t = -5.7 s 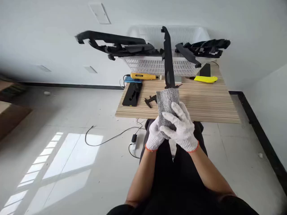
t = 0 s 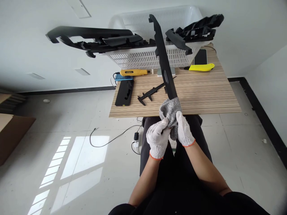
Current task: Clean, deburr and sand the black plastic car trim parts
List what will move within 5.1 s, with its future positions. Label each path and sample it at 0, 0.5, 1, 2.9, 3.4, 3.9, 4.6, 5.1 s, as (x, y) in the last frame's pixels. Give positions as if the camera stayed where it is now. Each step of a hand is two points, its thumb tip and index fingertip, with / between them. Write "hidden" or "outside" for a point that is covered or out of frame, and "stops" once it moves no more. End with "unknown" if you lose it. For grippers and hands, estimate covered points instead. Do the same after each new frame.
long black plastic trim part: (168, 78) (165, 78) (161, 81) (159, 81) (161, 80) (163, 77) (172, 74) (165, 75)
gray cleaning cloth: (170, 113) (168, 114) (165, 114) (165, 118) (172, 114) (168, 114) stops
left hand: (166, 125)/(168, 122) (167, 121)/(161, 115) (164, 117)/(160, 123) (151, 121)/(158, 121) (175, 128)/(168, 112) (165, 125)/(165, 121) (161, 125)/(164, 120) (162, 124)/(164, 118)

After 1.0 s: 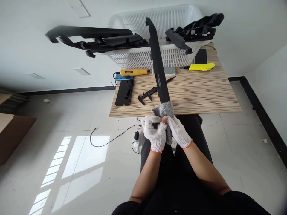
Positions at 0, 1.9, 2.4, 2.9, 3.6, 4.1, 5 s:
long black plastic trim part: (161, 80) (158, 80) (161, 79) (163, 77) (171, 74) (164, 74) (167, 74)
gray cleaning cloth: (165, 113) (165, 118) (172, 114) (168, 114) (168, 114) (167, 115) (167, 116)
left hand: (163, 117)/(160, 122) (151, 121)/(158, 121) (175, 128)/(168, 111) (164, 124)/(165, 121) (160, 124)/(164, 120) (162, 123)/(163, 118) (165, 124)/(163, 119)
right hand: (167, 119)/(163, 118) (167, 114)/(162, 114) (179, 117)/(171, 112) (175, 114)/(173, 108) (171, 113)/(168, 107) stops

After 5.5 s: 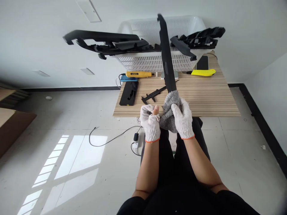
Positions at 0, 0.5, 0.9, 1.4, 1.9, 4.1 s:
long black plastic trim part: (169, 73) (167, 69) (162, 74) (165, 73) hidden (166, 72)
gray cleaning cloth: (170, 111) (169, 100) (169, 99) (168, 101) (166, 112) (171, 112)
left hand: (157, 106)/(152, 112) (162, 88)/(153, 104) (166, 90)/(155, 100) (160, 89)/(151, 104) unknown
right hand: (172, 104)/(176, 96) (167, 103)/(165, 99) (162, 107)/(162, 104) (165, 107)/(163, 104) (168, 107)/(173, 93) (171, 106)/(171, 103)

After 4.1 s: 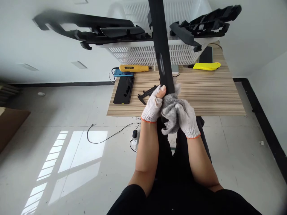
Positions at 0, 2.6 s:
long black plastic trim part: (165, 67) (154, 76)
gray cleaning cloth: (170, 112) (174, 106)
left hand: (164, 85)/(171, 85) (164, 103)/(155, 94)
right hand: (171, 106)/(171, 102) (172, 92)/(172, 85)

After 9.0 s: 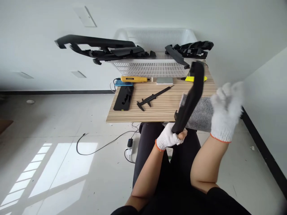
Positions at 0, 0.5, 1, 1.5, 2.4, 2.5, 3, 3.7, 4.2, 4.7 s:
long black plastic trim part: (188, 105) (149, 99) (135, 104) (166, 106) (129, 96) (129, 96) (132, 93) (147, 90) (147, 89) hidden
black caliper: (153, 97) (153, 97) (153, 97) (153, 97) (147, 94) (146, 94) (147, 69) (164, 83) (161, 85) (158, 84)
left hand: (189, 132)/(183, 137) (170, 117)/(167, 123) (153, 111)/(156, 115) (170, 137)/(170, 116) (157, 122)/(156, 120) (158, 122)/(156, 120) (160, 118)/(157, 117) (167, 118)/(162, 124) (166, 118)/(162, 123) unknown
right hand: (215, 96)/(235, 77) (182, 112)/(183, 106) (164, 136)/(167, 123) (163, 140)/(159, 141) (158, 94)/(154, 93) (157, 94)/(154, 93) (156, 85)/(153, 91) (165, 94)/(167, 95) (162, 96)/(167, 96) (162, 97)/(166, 96)

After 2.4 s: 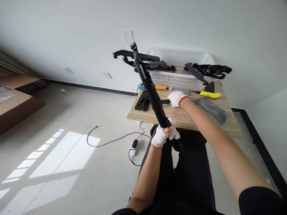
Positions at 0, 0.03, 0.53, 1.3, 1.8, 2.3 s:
long black plastic trim part: (155, 100) (155, 100) (158, 98) (168, 98) (168, 98) hidden
black caliper: (167, 102) (167, 101) (183, 84) (192, 95) (189, 96) (188, 95)
left hand: (175, 126)/(172, 124) (176, 126)/(172, 125) (177, 123)/(173, 123) (181, 125)/(175, 129) (180, 125)/(176, 129) unknown
right hand: (174, 103)/(171, 101) (174, 103)/(170, 101) (180, 95)/(175, 99) (185, 103)/(186, 105) (182, 104)/(186, 106) (182, 106)/(185, 106)

